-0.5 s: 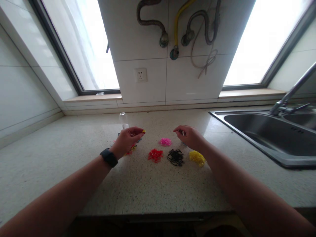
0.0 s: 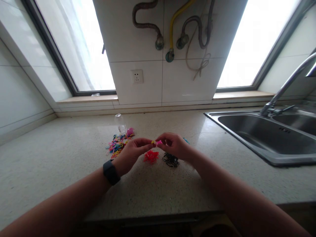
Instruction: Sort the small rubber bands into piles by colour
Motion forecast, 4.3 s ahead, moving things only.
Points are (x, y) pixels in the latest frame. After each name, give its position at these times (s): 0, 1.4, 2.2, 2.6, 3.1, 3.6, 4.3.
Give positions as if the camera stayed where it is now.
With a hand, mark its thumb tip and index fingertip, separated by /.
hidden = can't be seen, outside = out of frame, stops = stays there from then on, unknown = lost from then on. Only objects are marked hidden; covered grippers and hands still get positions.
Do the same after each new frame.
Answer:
yellow rubber band: (154, 142) (171, 134) (196, 153) hidden hidden hidden hidden
yellow rubber band: (153, 142) (153, 144) (155, 150) (155, 152) (157, 153) (162, 154) (180, 161)
left hand: (153, 146)/(155, 144) (152, 146)/(153, 142) (153, 152)/(154, 148) (154, 153)/(155, 149) (155, 155)/(156, 150) (162, 156)/(163, 151) (176, 162)/(178, 160)
right hand: (158, 145)/(157, 143) (171, 134)/(168, 137) (198, 154)/(197, 155) (202, 159)/(204, 160) (194, 136)/(196, 137) (199, 124)/(198, 121) (191, 124)/(189, 123)

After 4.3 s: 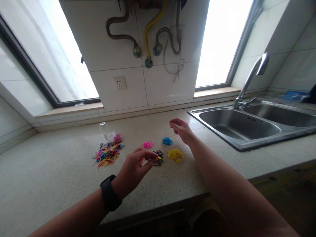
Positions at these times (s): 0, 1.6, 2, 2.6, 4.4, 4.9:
right hand: (170, 123)/(170, 123) (176, 121)/(176, 121) (175, 122)/(175, 121) (174, 123)/(174, 123) (123, 145)/(122, 144) (125, 144)/(125, 144)

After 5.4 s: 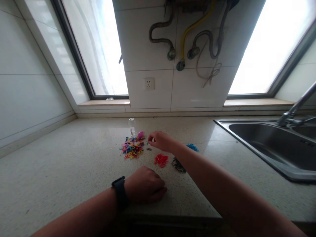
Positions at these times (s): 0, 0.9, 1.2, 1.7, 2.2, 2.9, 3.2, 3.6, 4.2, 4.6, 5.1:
blue rubber band: (149, 143) (180, 145) (177, 147) (180, 148) (185, 142) (170, 162) (167, 169) (168, 172) (168, 166) (177, 151) (187, 141)
blue rubber band: (149, 143) (180, 146) (176, 148) (179, 149) (184, 143) (169, 164) (167, 169) (167, 172) (162, 164) (160, 160) (161, 164)
left hand: (165, 190)/(156, 192) (163, 179)/(155, 185) (163, 178)/(158, 184) (163, 181)/(155, 186) (163, 181)/(156, 188) (163, 169)/(164, 168) (165, 171)/(166, 171) (167, 174)/(167, 174) (164, 166)/(162, 167) (163, 162)/(160, 165) (163, 167)/(160, 169)
right hand: (150, 142)/(150, 142) (181, 146)/(181, 146) (178, 150)/(178, 149) (180, 151)/(183, 149) (187, 142)/(189, 142) (172, 164)/(173, 161) (171, 171)/(169, 168) (171, 173)/(168, 171) (171, 169)/(170, 166) (179, 151)/(181, 149) (189, 142)/(190, 141)

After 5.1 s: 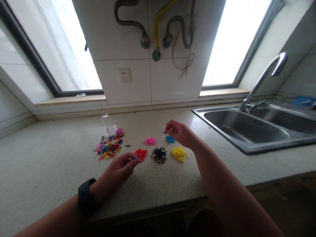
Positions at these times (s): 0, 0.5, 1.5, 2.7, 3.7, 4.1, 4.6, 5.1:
blue rubber band: (137, 159) (138, 162) (160, 166) hidden hidden hidden hidden hidden
black rubber band: (127, 145) (127, 145) (127, 145) (127, 145) (127, 145) (127, 142) (142, 136) (145, 137)
left hand: (138, 161)/(136, 164) (140, 164)/(138, 167) (160, 166)/(159, 170) (122, 134)/(123, 137) (125, 144)/(127, 145) (126, 142)/(127, 143) (140, 138)/(142, 141) (143, 141)/(145, 143)
right hand: (165, 133)/(167, 131) (173, 133)/(172, 133) (173, 126)/(172, 126) stops

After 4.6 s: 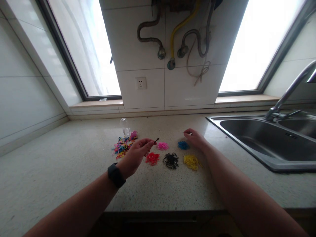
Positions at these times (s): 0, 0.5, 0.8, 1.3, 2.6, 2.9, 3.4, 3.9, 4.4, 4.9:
black rubber band: (157, 140) (160, 142) (161, 146) hidden hidden hidden hidden hidden hidden hidden
black rubber band: hidden hidden hidden hidden hidden hidden (139, 140) (159, 139) (173, 137) (167, 147)
red rubber band: hidden hidden hidden hidden hidden hidden (139, 140) (160, 139) (173, 138) (167, 149)
left hand: (154, 142)/(155, 145) (157, 145)/(158, 147) (161, 149)/(161, 151) (164, 163)/(163, 164) (166, 174)/(161, 178) (166, 174)/(161, 179) (165, 174)/(161, 179) (166, 173)/(161, 179) (166, 170)/(159, 177) (163, 157)/(164, 155)
right hand: (185, 134)/(184, 134) (184, 134)/(183, 134) (184, 134)/(183, 134) (184, 135)/(183, 135) (139, 141)/(136, 140) (135, 142)/(136, 141) (142, 138)/(142, 139) (161, 139)/(161, 140) (174, 138)/(174, 139) (169, 149)/(169, 148)

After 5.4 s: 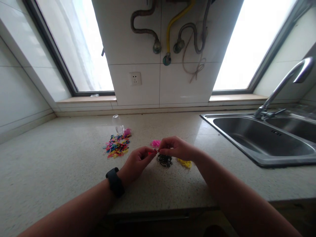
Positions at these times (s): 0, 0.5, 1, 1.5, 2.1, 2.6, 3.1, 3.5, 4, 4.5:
black rubber band: (157, 151) (164, 136) (173, 127) (175, 129) (176, 126) (174, 127) (168, 153) (168, 152) hidden hidden
red rubber band: (156, 151) (152, 148) (149, 145) (150, 146) (150, 146) (151, 145) (150, 146) (151, 145) (150, 144) (147, 143)
left hand: (155, 154)/(155, 155) (152, 149)/(152, 150) (151, 148)/(150, 150) (152, 148)/(150, 150) (152, 148)/(150, 150) (152, 148)/(151, 151) (152, 149)/(151, 151) (152, 149)/(151, 150) (151, 147)/(151, 150) (143, 142)/(147, 145)
right hand: (160, 153)/(161, 152) (166, 139)/(166, 140) (174, 130)/(174, 131) (175, 132)/(177, 131) (177, 130)/(178, 130) (175, 130)/(175, 132) (171, 152)/(170, 153) (170, 152)/(172, 153) (171, 140)/(173, 142) (171, 141)/(172, 143)

